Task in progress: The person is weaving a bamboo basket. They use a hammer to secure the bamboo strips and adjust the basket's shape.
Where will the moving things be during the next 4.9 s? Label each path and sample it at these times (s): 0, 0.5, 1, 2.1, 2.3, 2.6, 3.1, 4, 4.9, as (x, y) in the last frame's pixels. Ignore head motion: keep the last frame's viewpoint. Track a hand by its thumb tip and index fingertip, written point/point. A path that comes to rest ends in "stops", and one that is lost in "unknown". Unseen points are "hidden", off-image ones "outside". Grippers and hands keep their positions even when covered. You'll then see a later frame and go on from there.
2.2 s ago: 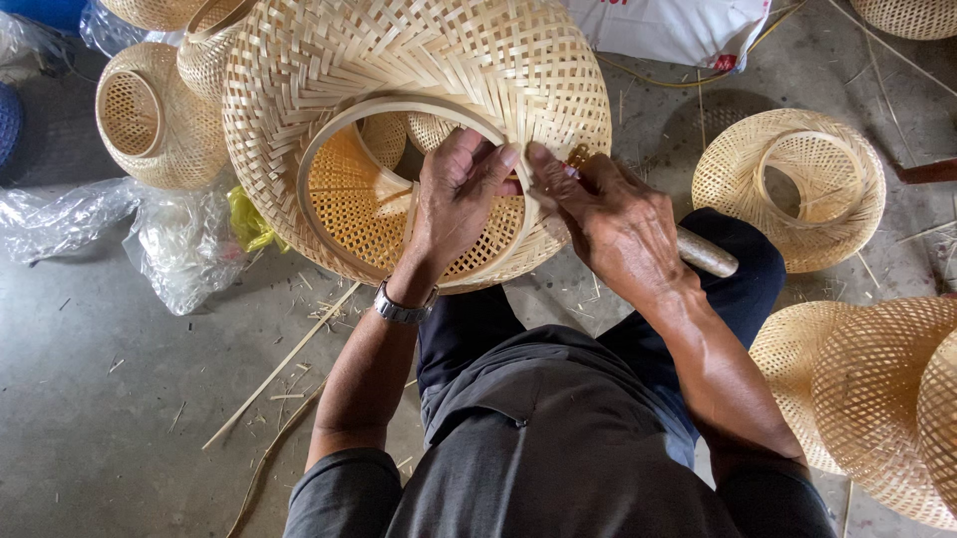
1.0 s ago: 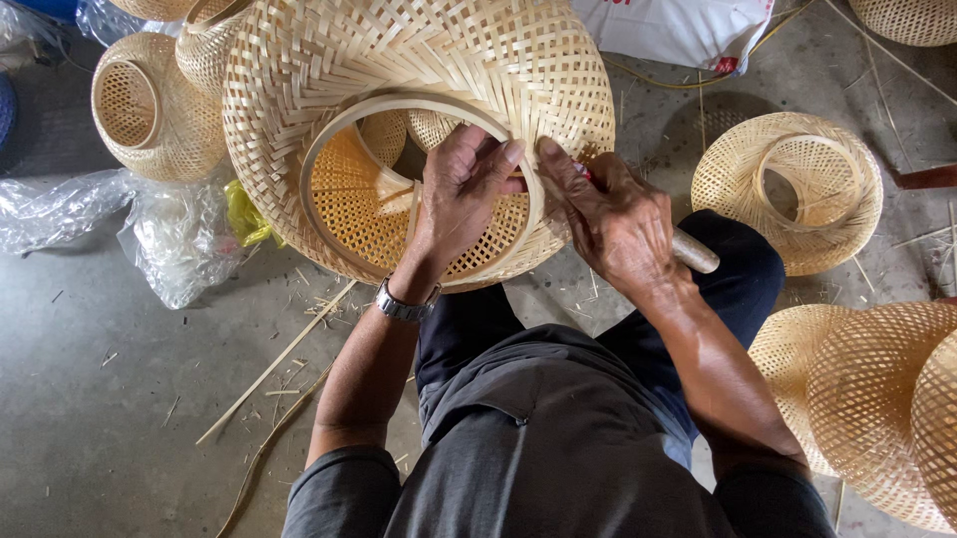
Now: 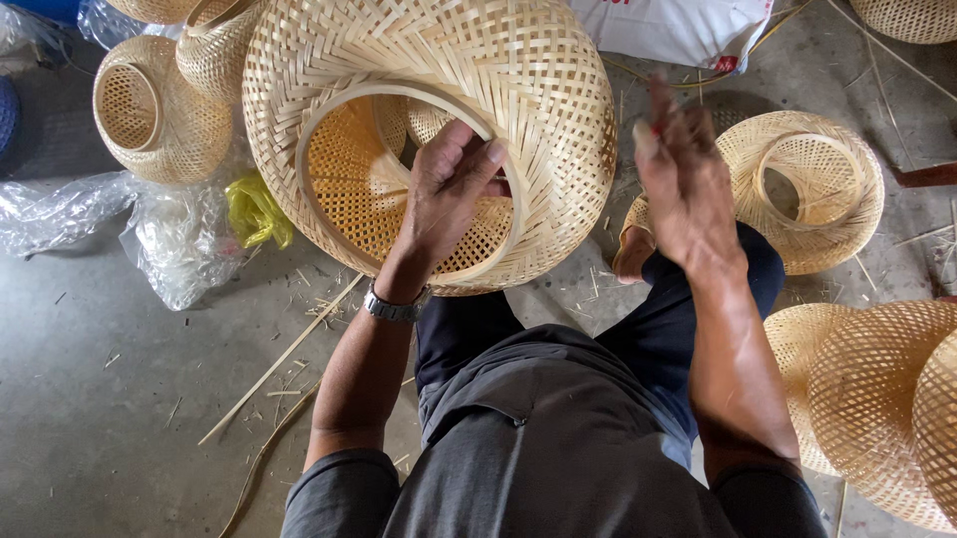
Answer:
large woven bamboo basket: (429, 134) (436, 131) (455, 134) (465, 88) (461, 97) (467, 110) (456, 110) (402, 87) (449, 145)
metal-handled knife tool with red band: (661, 157) (652, 165) (670, 180) (621, 295) (616, 296) (646, 281) (662, 268) (639, 236) (649, 253)
left hand: (496, 147)/(508, 135) (489, 144)/(504, 119) (389, 111)/(435, 107) (514, 63)/(534, 41) (501, 63)/(523, 45) (487, 65)/(516, 41) (491, 72)/(515, 50) (495, 118)/(495, 97) (512, 209)/(488, 190)
right hand: (637, 136)/(625, 98) (616, 139)/(643, 91) (604, 164)/(622, 68) (627, 239)/(606, 232) (628, 235)/(606, 242) (664, 220)/(634, 223) (655, 210)/(634, 204) (623, 202)/(637, 151) (578, 234)/(639, 156)

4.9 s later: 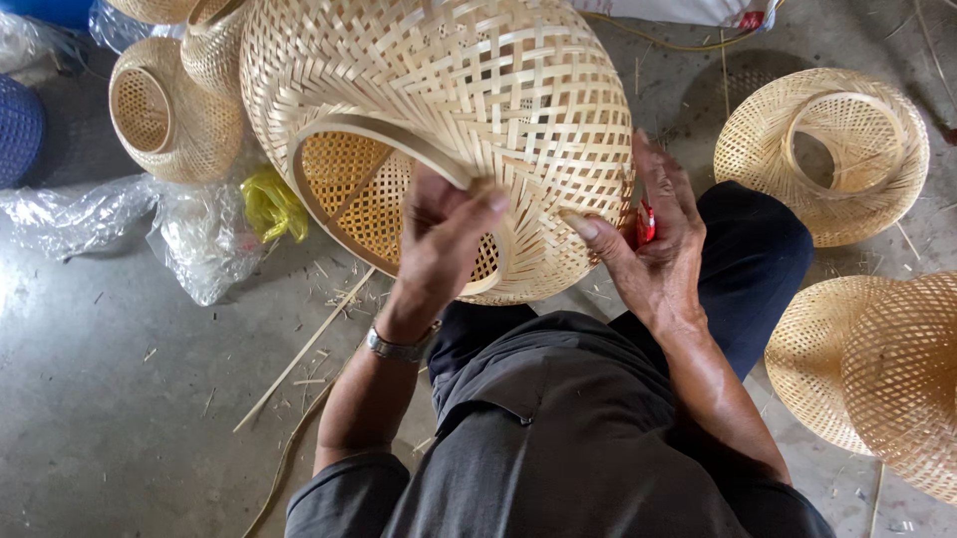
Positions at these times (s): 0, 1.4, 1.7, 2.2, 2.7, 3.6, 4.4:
large woven bamboo basket: (434, 138) (407, 141) stops
metal-handled knife tool with red band: (648, 239) (635, 253) (640, 251) (648, 253) (641, 257) (652, 245) (649, 264)
left hand: (501, 200)/(477, 182) (526, 199)/(488, 178) (521, 212)/(474, 169) (521, 216)/(473, 172) (523, 205)/(477, 166) (548, 203)/(545, 181) (538, 205)/(519, 181)
right hand: (573, 222)/(634, 137) (590, 241)/(613, 217) (572, 257)/(613, 161) (568, 245)/(624, 146) (566, 259)/(621, 157) (600, 230)/(637, 138) (579, 233)/(606, 170)

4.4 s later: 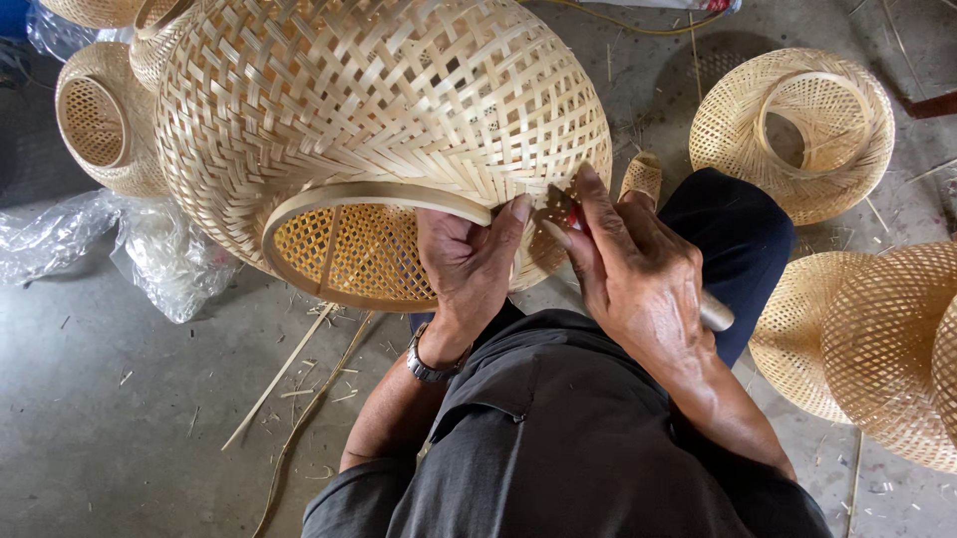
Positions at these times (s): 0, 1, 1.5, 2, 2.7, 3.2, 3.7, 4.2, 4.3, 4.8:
large woven bamboo basket: (383, 139) (388, 139) (385, 142) (372, 154) stops
metal-handled knife tool with red band: (636, 262) (625, 256) (626, 254) (589, 247) (593, 247) (611, 257) (592, 245) (598, 250) (598, 251) (589, 250)
left hand: (520, 205)/(499, 180) (500, 199)/(478, 184) (504, 198)/(491, 205) (501, 203)/(490, 199) (510, 207)/(502, 224) (509, 202)/(505, 198) (504, 204)/(505, 214) (509, 204)/(509, 215) (509, 206)/(508, 216) (508, 201)/(501, 198)
right hand: (563, 232)/(588, 167) (549, 240)/(577, 161) (541, 234)/(549, 179) (544, 245)/(594, 157) (546, 239)/(597, 151) (538, 233)/(556, 175) (550, 236)/(597, 155) (550, 234)/(591, 153) (550, 235)/(586, 155) (538, 237)/(560, 166)

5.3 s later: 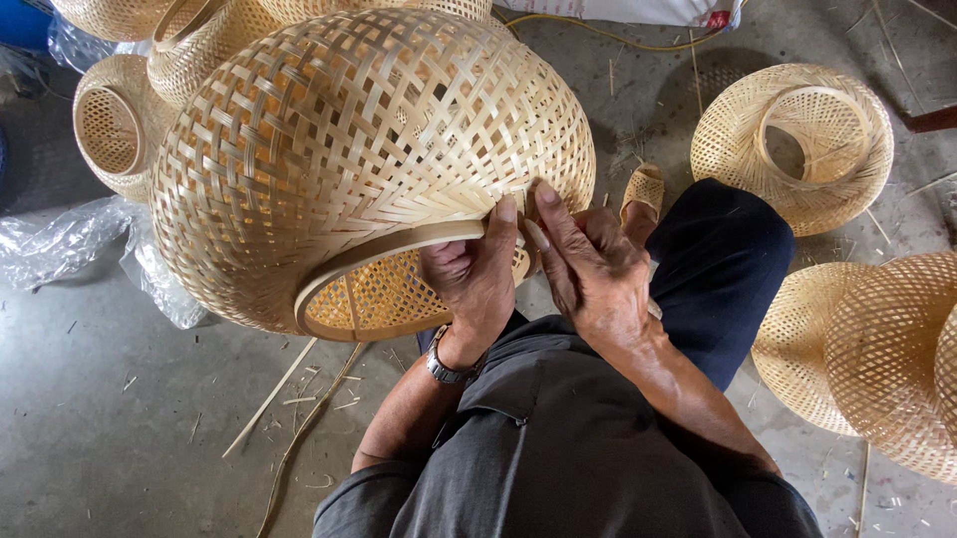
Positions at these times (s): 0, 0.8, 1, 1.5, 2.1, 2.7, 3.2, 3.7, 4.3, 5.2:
large woven bamboo basket: (372, 167) (367, 170) (372, 171) (374, 166) (386, 162) (360, 162) (378, 154) (419, 151) (405, 137) (367, 138)
metal-handled knife tool with red band: (601, 262) (561, 248) (564, 239) (596, 239) (636, 225) (662, 203) (656, 191) (655, 185) (630, 233) (618, 233)
left hand: (506, 209)/(500, 201) (490, 198)/(485, 191) (497, 195)/(492, 185) (494, 193)/(483, 181) (508, 189)/(495, 178) (450, 182)/(434, 186) (421, 183)/(408, 142) (389, 148)/(392, 128) (419, 136)/(414, 116) (431, 156)/(427, 128)
right hand: (534, 237)/(547, 185) (522, 240)/(547, 166) (524, 229)/(540, 160) (517, 225)/(527, 171) (555, 201)/(531, 167) (655, 159)/(659, 116) (596, 164)/(622, 115) (579, 172)/(600, 82) (553, 213)/(572, 169) (541, 212)/(556, 169)

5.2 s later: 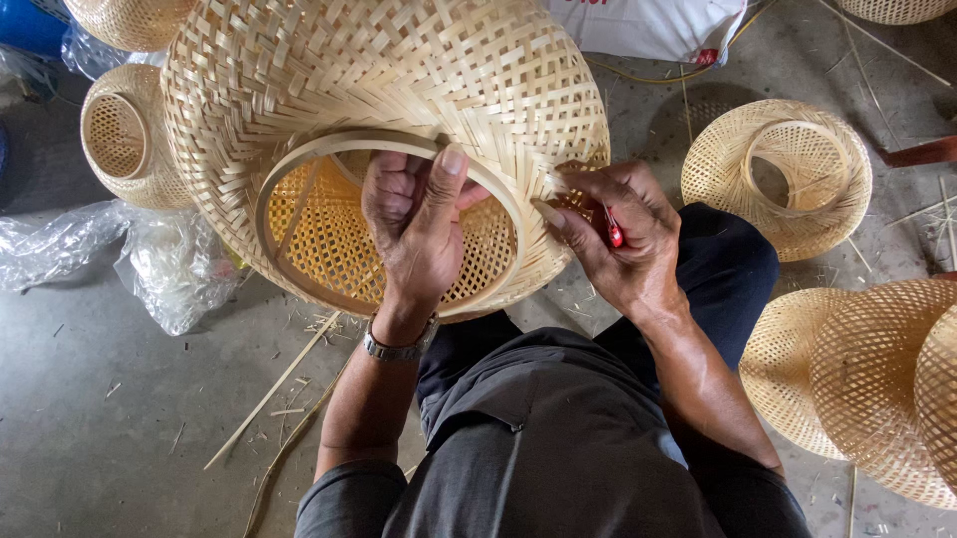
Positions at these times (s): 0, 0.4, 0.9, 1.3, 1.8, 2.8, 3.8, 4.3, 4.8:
large woven bamboo basket: (386, 142) (389, 142) (391, 137) (389, 137) (402, 134) (382, 140) (429, 171) stops
metal-handled knife tool with red band: (619, 239) (620, 239) (619, 242) (615, 242) (659, 217) (613, 202) (687, 206) (688, 192) (683, 177)
left hand: (446, 160)/(442, 134) (448, 164)/(442, 141) (441, 166)/(434, 143) (440, 166)/(433, 142) (438, 161)/(431, 115) (475, 181)/(473, 150) (534, 206)/(528, 172) (541, 219)/(534, 177) (542, 222)/(538, 181)
right hand: (546, 218)/(562, 177) (551, 215)/(568, 172) (548, 221)/(560, 181) (548, 223)/(560, 186) (593, 189)/(620, 147) (541, 187)/(576, 117) (586, 225)/(577, 153) (580, 246)/(532, 185) (584, 186)/(560, 142)

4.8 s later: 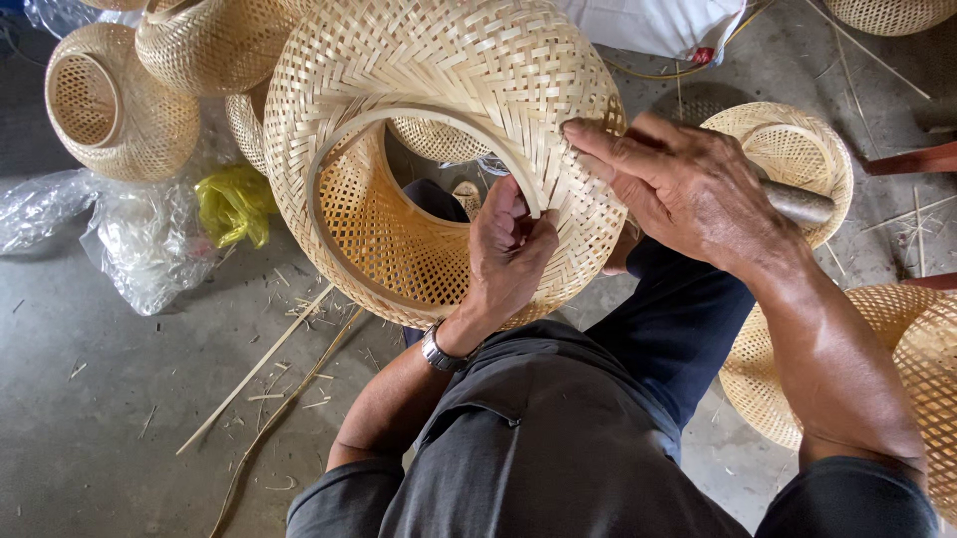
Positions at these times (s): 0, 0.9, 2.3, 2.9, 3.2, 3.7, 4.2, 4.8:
large woven bamboo basket: (446, 157) (448, 153) (436, 125) (420, 124) (425, 131) (421, 129) (420, 123) (403, 109)
metal-handled knife tool with red band: (703, 179) (716, 195) (725, 230) (694, 232) (702, 234) (685, 228) hidden hidden
left hand: (551, 216)/(552, 174) (554, 217)/(556, 176) (491, 120)/(499, 100) (508, 122)/(509, 95) (506, 120)/(510, 94) (509, 121)/(506, 97) (491, 107)/(489, 84) (486, 133)/(486, 106)
right hand: (599, 182)/(579, 135) (593, 215)/(558, 170) (659, 174)/(643, 140) (581, 212)/(600, 126) (569, 218)/(562, 147) (582, 206)/(554, 174) (693, 116)/(691, 70) (645, 163)/(660, 113)

